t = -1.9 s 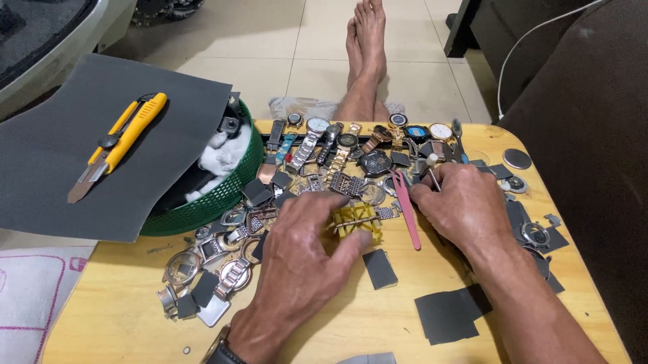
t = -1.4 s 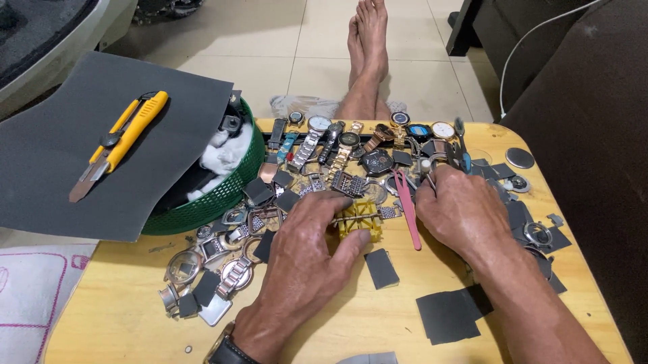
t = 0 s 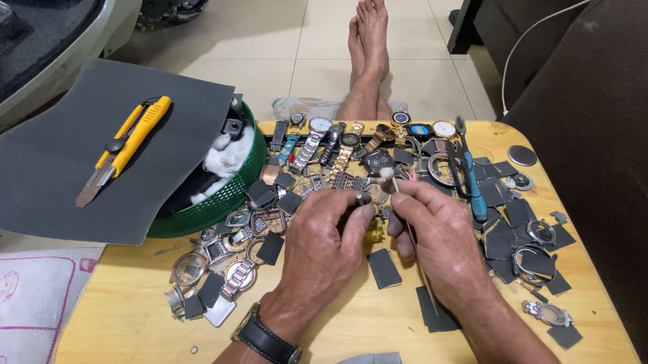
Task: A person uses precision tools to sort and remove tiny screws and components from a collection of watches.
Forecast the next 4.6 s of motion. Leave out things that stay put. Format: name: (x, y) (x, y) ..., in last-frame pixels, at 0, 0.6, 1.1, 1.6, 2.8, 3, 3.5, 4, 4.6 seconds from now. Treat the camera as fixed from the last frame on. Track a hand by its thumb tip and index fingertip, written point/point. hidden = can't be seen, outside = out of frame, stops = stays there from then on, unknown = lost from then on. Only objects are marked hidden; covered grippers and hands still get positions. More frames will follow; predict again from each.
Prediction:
small watchmaker's hammer: (390, 177) (403, 171) (394, 173) (385, 177) (389, 172) (393, 163) (399, 176) (385, 181) (384, 181)
small metal pin punch: (362, 198) (355, 188) (345, 183) (354, 191) (363, 195) (366, 199) (351, 188) (362, 198) (361, 197)
left hand: (366, 212)/(368, 206) (359, 201)/(360, 202) (351, 198)/(354, 199) (358, 205)/(360, 220) (364, 206)/(365, 211) (367, 212)/(370, 201) (352, 205)/(358, 197) (363, 208)/(359, 220) (363, 208)/(366, 213)
right hand: (398, 198)/(383, 196) (409, 195)/(399, 177) (402, 198)/(395, 186) (393, 201)/(384, 191) (399, 200)/(392, 187) (399, 200)/(395, 176) (412, 204)/(411, 186) (404, 205)/(403, 188) (402, 208)/(403, 193)

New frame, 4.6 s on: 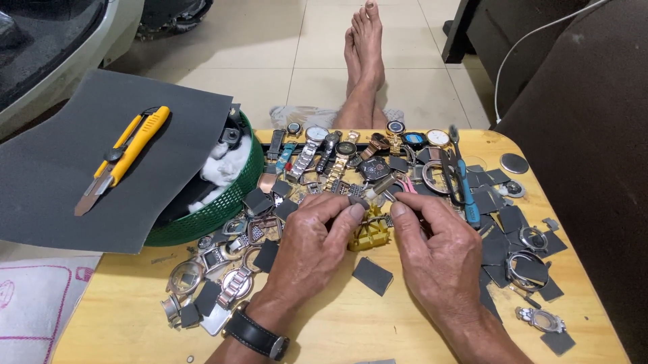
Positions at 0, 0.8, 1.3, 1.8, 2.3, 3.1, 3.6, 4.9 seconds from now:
small watchmaker's hammer: (381, 187) (382, 187) (384, 189) (376, 197) (383, 188) (393, 194) stops
small metal pin punch: (357, 202) (361, 204) (368, 208) stops
right hand: (398, 213)/(399, 198) (400, 212)/(400, 196) (401, 214)/(401, 198) (393, 222)/(389, 206) (401, 219)/(399, 197) (406, 229)/(408, 208) (401, 227)/(402, 205) (405, 231)/(405, 207)

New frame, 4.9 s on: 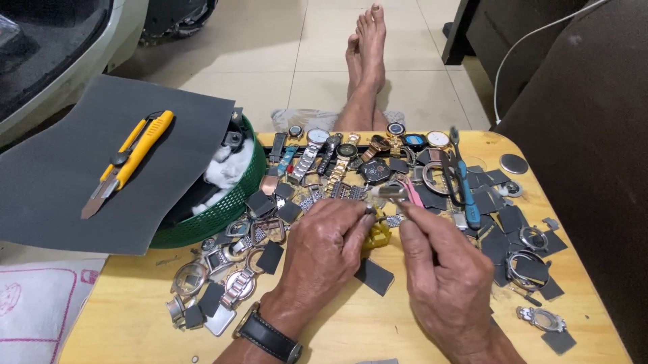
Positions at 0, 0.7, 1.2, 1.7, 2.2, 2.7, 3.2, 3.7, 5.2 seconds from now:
small metal pin punch: (369, 210) (355, 196) (356, 204) (357, 203) (364, 205) (365, 200) stops
left hand: (368, 223)/(371, 213) (353, 213)/(361, 200) (358, 217)/(361, 216) (358, 215)/(365, 212) (364, 218)/(367, 214) (366, 213)/(371, 210) stops

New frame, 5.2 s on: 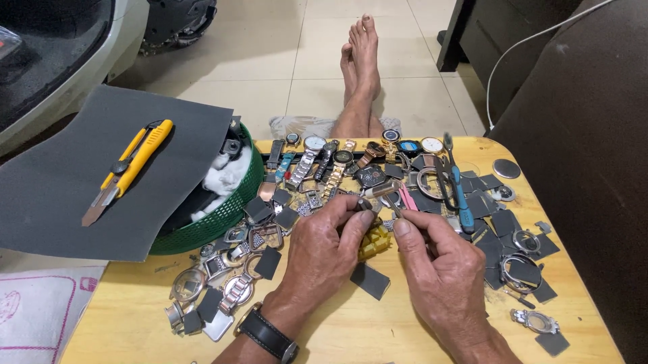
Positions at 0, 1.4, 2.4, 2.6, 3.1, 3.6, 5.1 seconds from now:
small watchmaker's hammer: (382, 189) (402, 192) (387, 199) (385, 199) (400, 194) (403, 194) (403, 185)
small metal pin punch: (364, 205) (376, 209) (375, 208) (375, 209) (376, 208) (377, 209) (353, 196)
left hand: (367, 217)/(368, 215) (374, 223)/(379, 212) (372, 223)/(377, 211) (372, 225)/(375, 209) (373, 225)/(377, 210) (374, 223)/(378, 212) (353, 208)/(359, 199)
right hand: (401, 232)/(400, 215) (422, 231)/(419, 219) (407, 235)/(403, 228) (404, 236)/(403, 228) (418, 231)/(413, 230) (416, 233)/(415, 226) (418, 224)/(416, 223)

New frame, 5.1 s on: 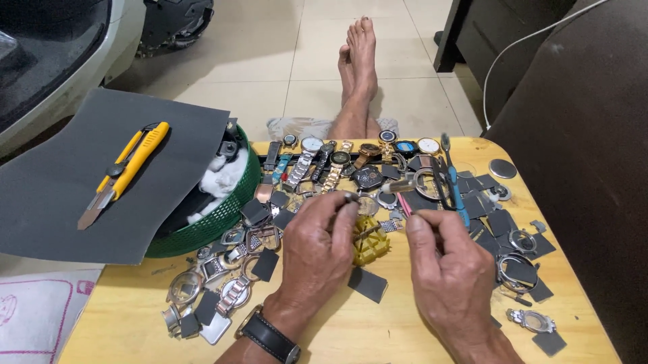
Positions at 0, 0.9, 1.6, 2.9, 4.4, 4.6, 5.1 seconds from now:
small watchmaker's hammer: (399, 186) (381, 196) (377, 197) (363, 213) (379, 191) (383, 205) (367, 201)
yellow watch band holder: (370, 242) (372, 237) (374, 235) (361, 235) hidden hidden (352, 241)
silver metal watch band: (369, 232) (371, 225) (374, 223) (354, 231) (373, 218) (378, 220) (352, 229)
left hand: (350, 209)/(355, 200) (356, 223)/(347, 230) (358, 229)/(355, 231) (336, 244)/(344, 230) (361, 219)/(378, 203) (367, 219)/(382, 205) (342, 226)/(354, 215)
right hand: (414, 225)/(413, 223) (401, 227)/(405, 222) (402, 228)/(404, 223) (390, 244)/(393, 243) (390, 239)/(391, 225) (388, 239)/(386, 233) (377, 242)/(385, 236)

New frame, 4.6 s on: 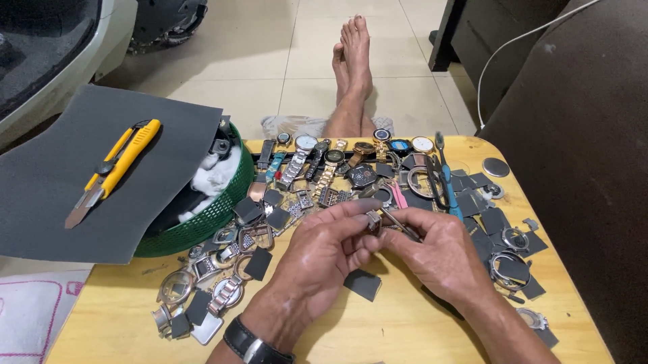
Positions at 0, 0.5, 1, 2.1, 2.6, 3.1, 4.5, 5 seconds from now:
small watchmaker's hammer: (379, 204) (362, 199) (358, 210) hidden hidden (363, 212) (354, 213) (355, 208)
yellow watch band holder: hidden (346, 240) (346, 240) (334, 236) (339, 238) (334, 229) (344, 229) (344, 228)
silver metal watch band: (373, 219) (347, 228) (345, 222) (328, 228) (340, 231) (333, 226) (345, 222) (345, 221)
left hand: (362, 218)/(377, 204) (337, 226)/(349, 214) (333, 217)/(347, 203) (320, 245)/(315, 247) (320, 242)/(319, 243) (341, 241)/(324, 213) (327, 218)/(324, 217) (326, 217)/(325, 217)
right hand: (383, 238)/(381, 232) (372, 241)/(380, 235) (389, 231)/(385, 214) (351, 229)/(344, 220) (368, 228)/(355, 220) (382, 227)/(386, 230) (373, 229)/(371, 230) (374, 224)/(373, 224)

